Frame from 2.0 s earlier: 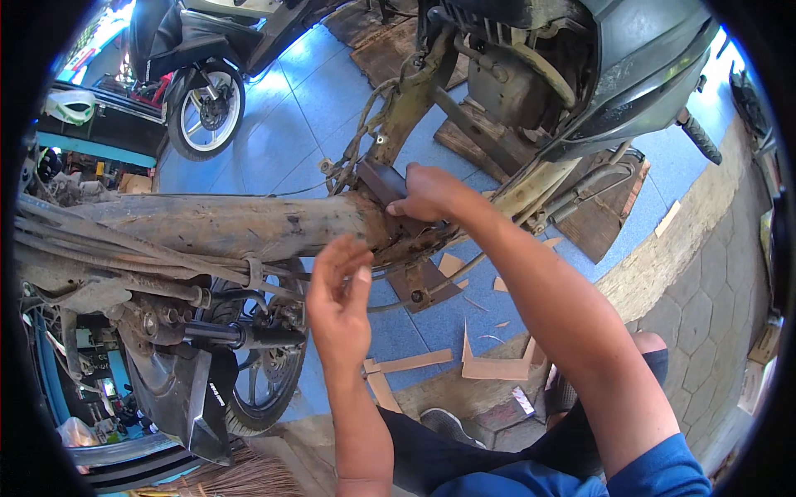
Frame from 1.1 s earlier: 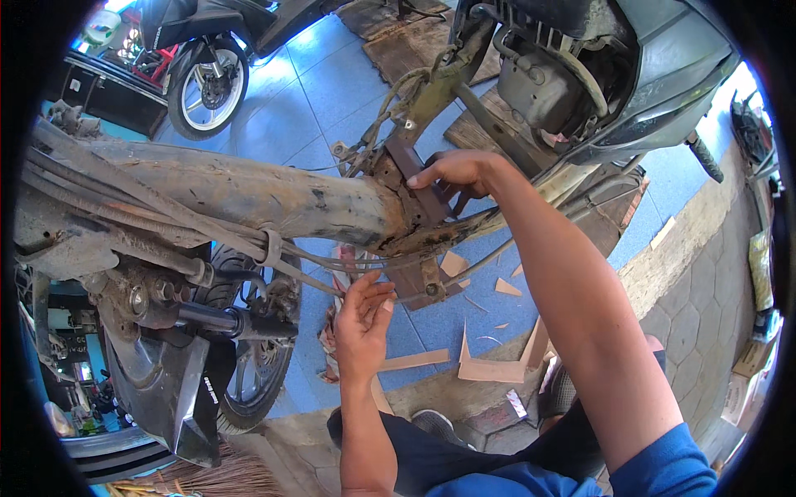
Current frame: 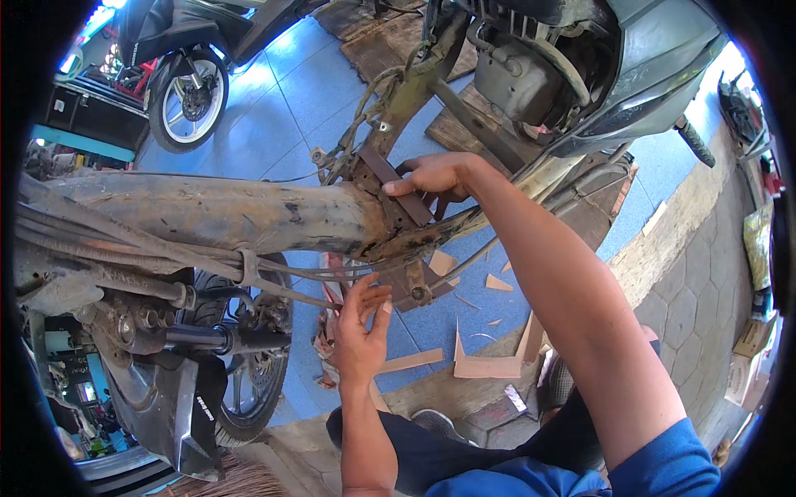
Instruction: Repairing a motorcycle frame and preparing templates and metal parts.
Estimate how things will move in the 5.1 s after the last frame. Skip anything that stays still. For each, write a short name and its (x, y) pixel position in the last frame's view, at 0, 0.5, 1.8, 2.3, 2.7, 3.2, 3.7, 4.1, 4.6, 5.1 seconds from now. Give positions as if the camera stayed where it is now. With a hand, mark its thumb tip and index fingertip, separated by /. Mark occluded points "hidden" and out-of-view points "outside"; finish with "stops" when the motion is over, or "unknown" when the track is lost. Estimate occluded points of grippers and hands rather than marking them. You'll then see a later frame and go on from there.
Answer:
bent brown metal plate: (396, 185) (399, 183) (418, 170) (434, 163) (440, 156) (405, 160) (403, 153) (433, 141) (396, 149) (393, 201)
left hand: (389, 305)/(374, 276) (389, 309)/(376, 280) (406, 322)/(392, 283) (409, 323)/(395, 283) (413, 323)/(398, 284) (410, 324)/(395, 284) (410, 326)/(399, 284) (410, 326)/(398, 283) (412, 313)/(396, 279) (418, 263)/(376, 236)
right hand: (382, 192)/(392, 184) (389, 186)/(396, 187) (402, 167)/(406, 179) (426, 145)/(437, 144) (442, 137)/(447, 145) (420, 136)/(421, 150) (417, 138)/(424, 136) (416, 124)/(430, 119) (402, 144)/(407, 141) (389, 153)/(391, 143)

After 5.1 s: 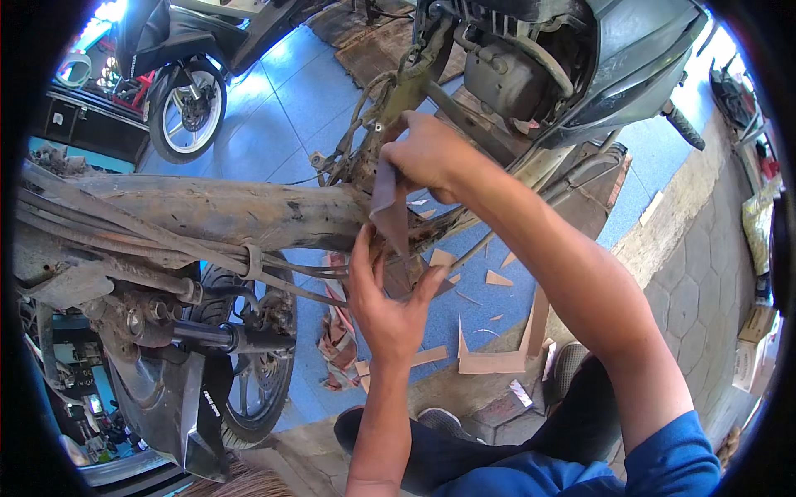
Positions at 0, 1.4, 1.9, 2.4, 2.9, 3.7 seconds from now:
bent brown metal plate: (389, 199) (382, 175) (391, 185) (394, 186) (393, 185) (390, 142)
left hand: (415, 257)/(374, 232) (385, 270)/(358, 251) (387, 264)/(343, 245) (390, 265)/(344, 245) (391, 262)/(342, 245) (390, 295)/(368, 263)
right hand: (383, 153)/(385, 144) (401, 200)/(414, 176) (375, 186)/(392, 177) (380, 190)/(388, 193) (381, 190)/(390, 190) (407, 169)/(423, 158)

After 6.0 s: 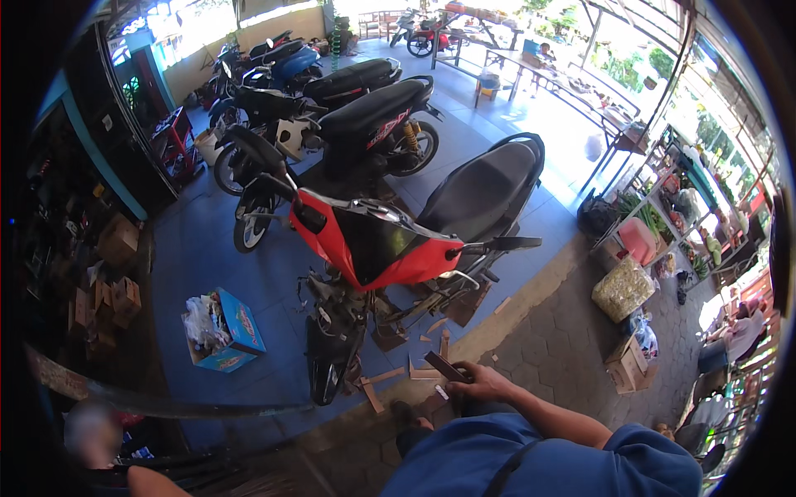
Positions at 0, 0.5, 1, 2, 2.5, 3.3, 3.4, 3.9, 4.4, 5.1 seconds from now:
bent brown metal plate: (444, 368) (453, 380) (501, 386) (231, 471) (159, 416) (131, 304) (122, 290) (136, 245) (138, 179) (171, 143)
right hand: (448, 387)/(456, 366) (460, 402)/(463, 378) (504, 407)/(504, 387) (232, 486)/(243, 469) (154, 429)/(168, 416) (123, 312)/(138, 311) (115, 297)/(128, 298) (128, 246)/(140, 251) (132, 181)/(143, 180) (164, 143)/(173, 147)

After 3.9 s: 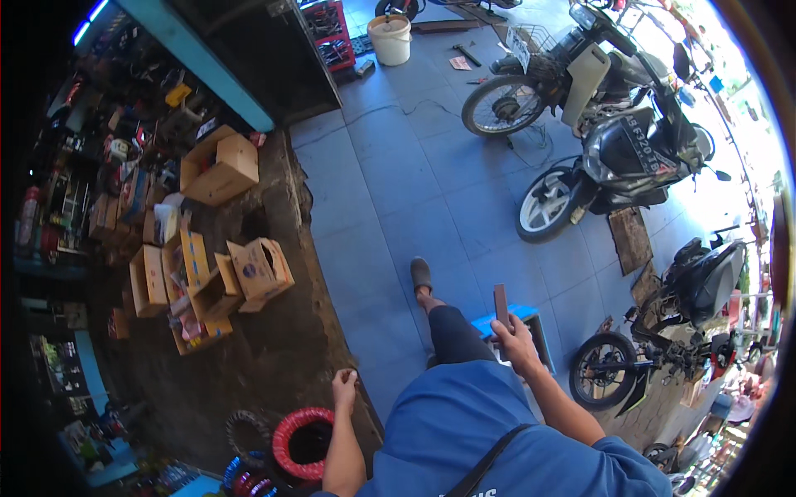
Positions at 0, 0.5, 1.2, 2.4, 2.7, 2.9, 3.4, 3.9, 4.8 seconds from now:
bent brown metal plate: (501, 309) (416, 109) (441, 41) outside outside outside (507, 16) (498, 29) (510, 29)
notched red-and-white printed template: hidden (521, 42) (521, 42) (521, 42) (521, 42) (521, 42) (521, 42) (522, 44) (505, 24)
left hand: (354, 372)/(353, 372) (332, 252)/(332, 254) (329, 87)/(328, 89) outside outside outside (481, 22)/(478, 24) (520, 46)/(516, 43) (501, 25)/(504, 28)
right hand: (494, 322)/(499, 315) (409, 114)/(425, 114) (429, 36)/(443, 50) outside outside outside (510, 15)/(505, 18) (500, 26)/(494, 31) (511, 28)/(512, 31)

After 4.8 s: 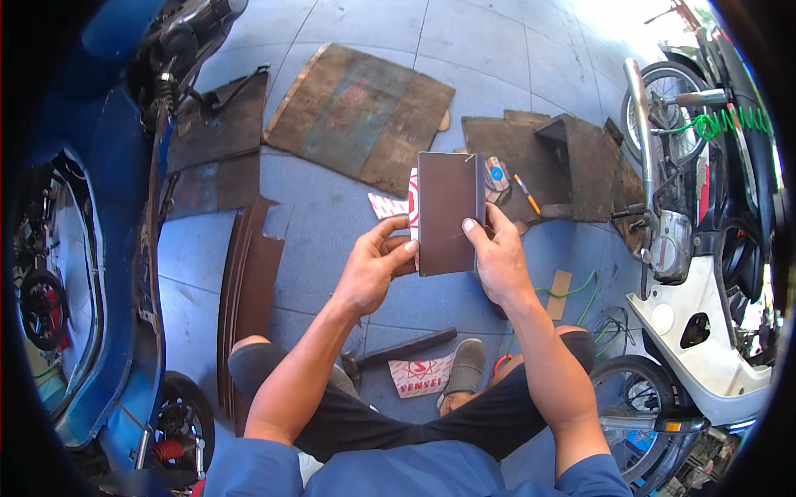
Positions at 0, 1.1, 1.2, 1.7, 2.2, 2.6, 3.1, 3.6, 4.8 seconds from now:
bent brown metal plate: (450, 212) (428, 220) (427, 220) (430, 220) (563, 168) (587, 180) (561, 184) (473, 206) (406, 306)
notched red-and-white printed template: (413, 209) (390, 217) (391, 217) (388, 213) (282, 176) (358, 195) (377, 209) (382, 208) (344, 191)
left hand: (415, 242)/(417, 222) (392, 244)/(394, 225) (393, 244)/(395, 225) (388, 241)/(390, 224) (280, 204)/(271, 191) (355, 222)/(344, 207) (375, 232)/(365, 219) (376, 231)/(369, 219) (332, 214)/(333, 204)
right hand: (468, 221)/(462, 207) (449, 221)/(439, 209) (448, 221)/(440, 208) (451, 221)/(444, 209) (579, 176)/(576, 162) (601, 188)/(600, 174) (579, 190)/(576, 176) (493, 207)/(491, 191) (426, 309)/(423, 302)

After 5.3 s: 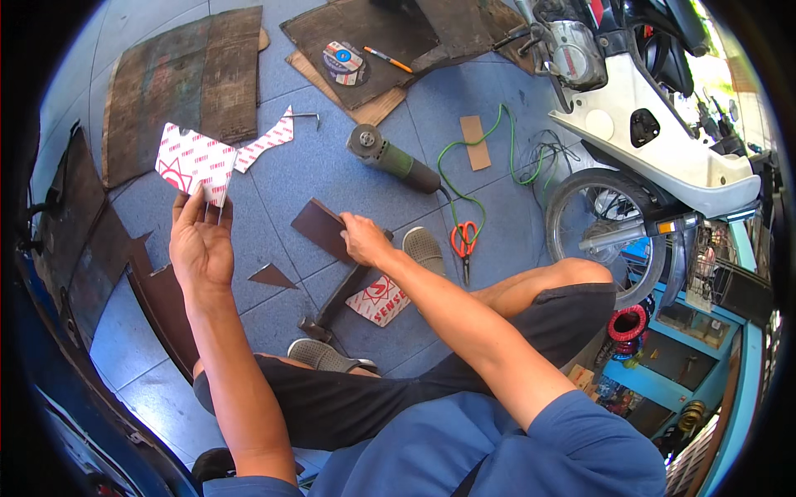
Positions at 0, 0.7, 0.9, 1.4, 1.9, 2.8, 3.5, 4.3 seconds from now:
bent brown metal plate: (326, 230) (314, 243) (314, 243) (314, 243) (324, 224) (336, 213) (345, 223) (370, 225)
notched red-and-white printed template: (195, 163) (163, 252) (209, 258) (248, 272) (256, 273) stops
plain tan cardboard rectangle: (475, 143) (462, 144) (476, 140) (360, 246) (318, 248) (330, 239) (274, 252) (401, 297)
left hand: (193, 190)/(190, 182) (149, 315)/(150, 297) (194, 273)/(175, 269) (247, 259)/(236, 268) (311, 242)/(291, 242) (313, 237)/(301, 231) (253, 250)/(241, 243) (380, 279)/(375, 272)
right hand: (343, 231)/(343, 223) (459, 157)/(477, 154) (468, 159)/(481, 157) (387, 252)/(379, 247) (337, 243)/(346, 243) (346, 221)/(344, 210) (361, 209)/(360, 200) (387, 205)/(383, 197)

